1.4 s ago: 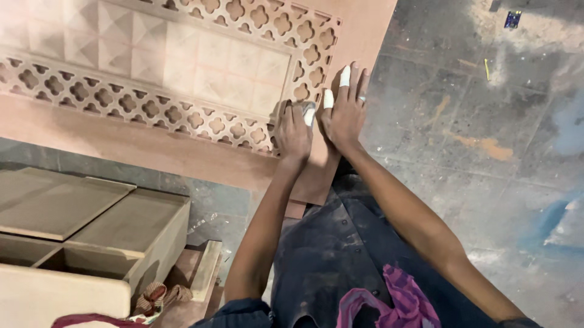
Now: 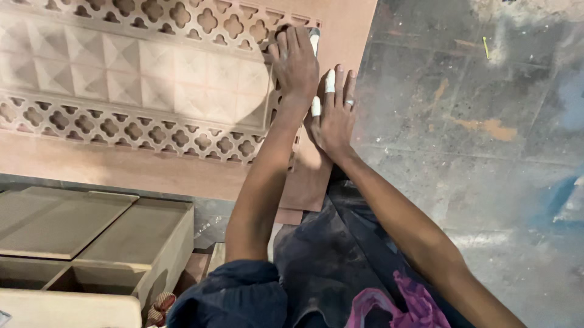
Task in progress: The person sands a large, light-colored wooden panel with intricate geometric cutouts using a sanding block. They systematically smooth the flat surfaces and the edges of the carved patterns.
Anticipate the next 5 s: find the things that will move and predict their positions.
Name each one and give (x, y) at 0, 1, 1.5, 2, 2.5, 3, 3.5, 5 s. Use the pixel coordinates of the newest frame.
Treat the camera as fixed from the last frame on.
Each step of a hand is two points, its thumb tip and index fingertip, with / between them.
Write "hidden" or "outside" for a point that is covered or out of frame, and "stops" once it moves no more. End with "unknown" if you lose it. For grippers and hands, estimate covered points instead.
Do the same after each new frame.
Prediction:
small dark gray sanding block: (303, 35) (299, 37) (299, 61) (295, 18) (291, 41) (304, 26) (306, 28) (271, 81)
left hand: (302, 58)/(296, 40) (303, 67)/(297, 40) (303, 84)/(306, 50) (312, 81)/(297, 36) (308, 70)/(306, 27) (317, 77)/(308, 33) (317, 71)/(304, 30) (300, 104)/(276, 66)
right hand: (314, 104)/(331, 76) (312, 103)/(328, 75) (315, 101)/(332, 73) (315, 116)/(328, 80) (316, 110)/(328, 77) stops

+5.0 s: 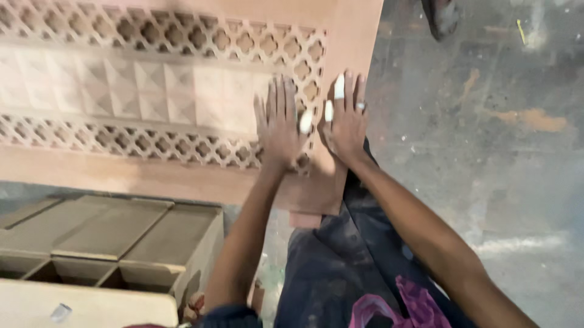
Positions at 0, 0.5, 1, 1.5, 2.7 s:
left hand: (313, 108)/(288, 74) (307, 90)/(287, 55) (312, 109)/(291, 76) (318, 103)/(300, 73) (317, 140)/(301, 114)

